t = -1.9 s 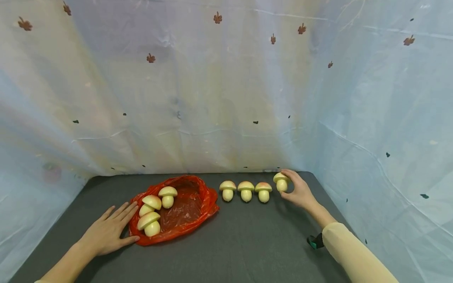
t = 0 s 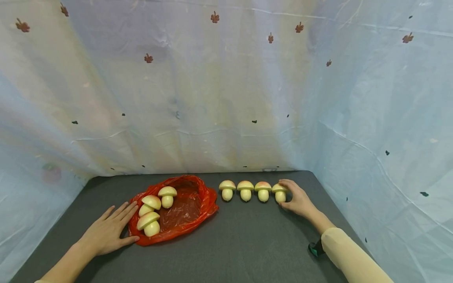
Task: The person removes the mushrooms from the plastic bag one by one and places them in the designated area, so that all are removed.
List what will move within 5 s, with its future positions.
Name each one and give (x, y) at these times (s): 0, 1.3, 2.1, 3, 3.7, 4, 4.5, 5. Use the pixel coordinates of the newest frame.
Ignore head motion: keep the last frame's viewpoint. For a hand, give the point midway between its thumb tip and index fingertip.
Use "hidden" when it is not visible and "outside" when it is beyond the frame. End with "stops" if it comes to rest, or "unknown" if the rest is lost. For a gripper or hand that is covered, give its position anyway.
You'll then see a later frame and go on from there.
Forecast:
pale yellow toy mushroom: (167, 196) (167, 196) (167, 196) (167, 196) (168, 195) (169, 196) (168, 193) (173, 188)
right hand: (277, 194) (224, 180) (188, 185) (167, 194) (165, 196) (165, 196) (165, 194) (170, 189)

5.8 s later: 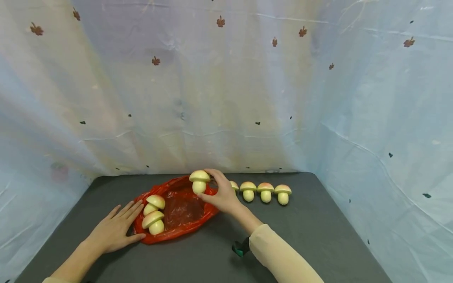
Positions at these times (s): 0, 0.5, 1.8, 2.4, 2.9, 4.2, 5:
pale yellow toy mushroom: (200, 181) (218, 187) (230, 209) stops
right hand: (197, 183) (216, 188) (228, 210) (227, 212) (228, 212) (182, 203) (155, 216)

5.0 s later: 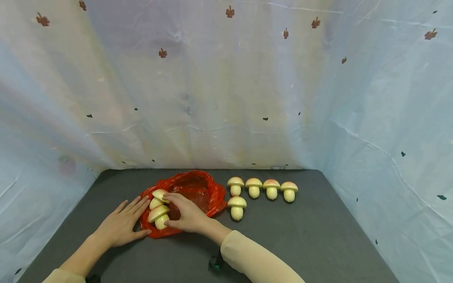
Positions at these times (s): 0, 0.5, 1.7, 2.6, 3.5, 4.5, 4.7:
pale yellow toy mushroom: (160, 217) (160, 217) (159, 219) (162, 210) (193, 194) (234, 192) (242, 191)
right hand: (160, 211) (155, 216) (154, 218) (158, 212) (190, 196) (233, 193) (240, 192)

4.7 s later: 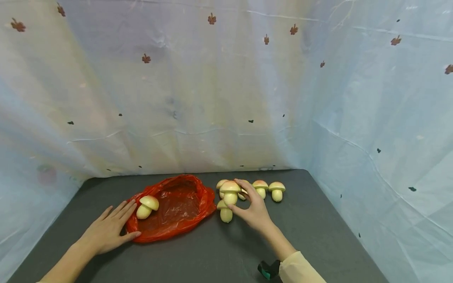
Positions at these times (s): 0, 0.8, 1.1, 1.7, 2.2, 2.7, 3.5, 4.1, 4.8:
pale yellow toy mushroom: (230, 193) (249, 200) (249, 204) (245, 207) stops
right hand: (229, 194) (247, 202) (245, 205) (242, 208) (243, 211) (243, 211) (226, 198) (191, 196) (158, 201)

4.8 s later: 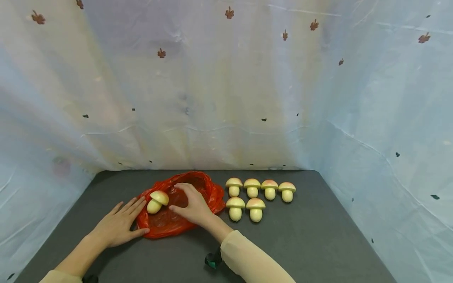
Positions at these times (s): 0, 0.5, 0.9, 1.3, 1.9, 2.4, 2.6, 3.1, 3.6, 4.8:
pale yellow toy mushroom: (157, 201) (157, 201) (157, 201) (159, 200) (160, 199) (163, 195) (166, 194) (179, 188) (199, 186) (252, 192)
right hand: (168, 197) (156, 202) (153, 202) (155, 201) (156, 200) (159, 196) (162, 194) (176, 189) (197, 187) (249, 194)

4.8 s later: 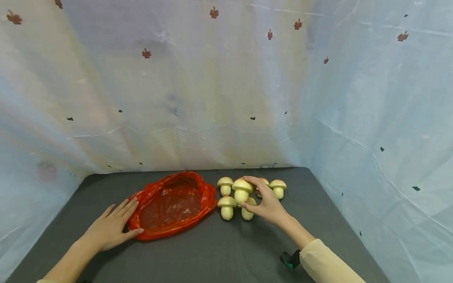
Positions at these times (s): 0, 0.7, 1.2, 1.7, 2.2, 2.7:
pale yellow toy mushroom: (242, 190) (245, 248) (254, 267) (268, 243) (285, 221) (284, 216)
right hand: (240, 193) (241, 222) (242, 268) (259, 238) (279, 217) (278, 211)

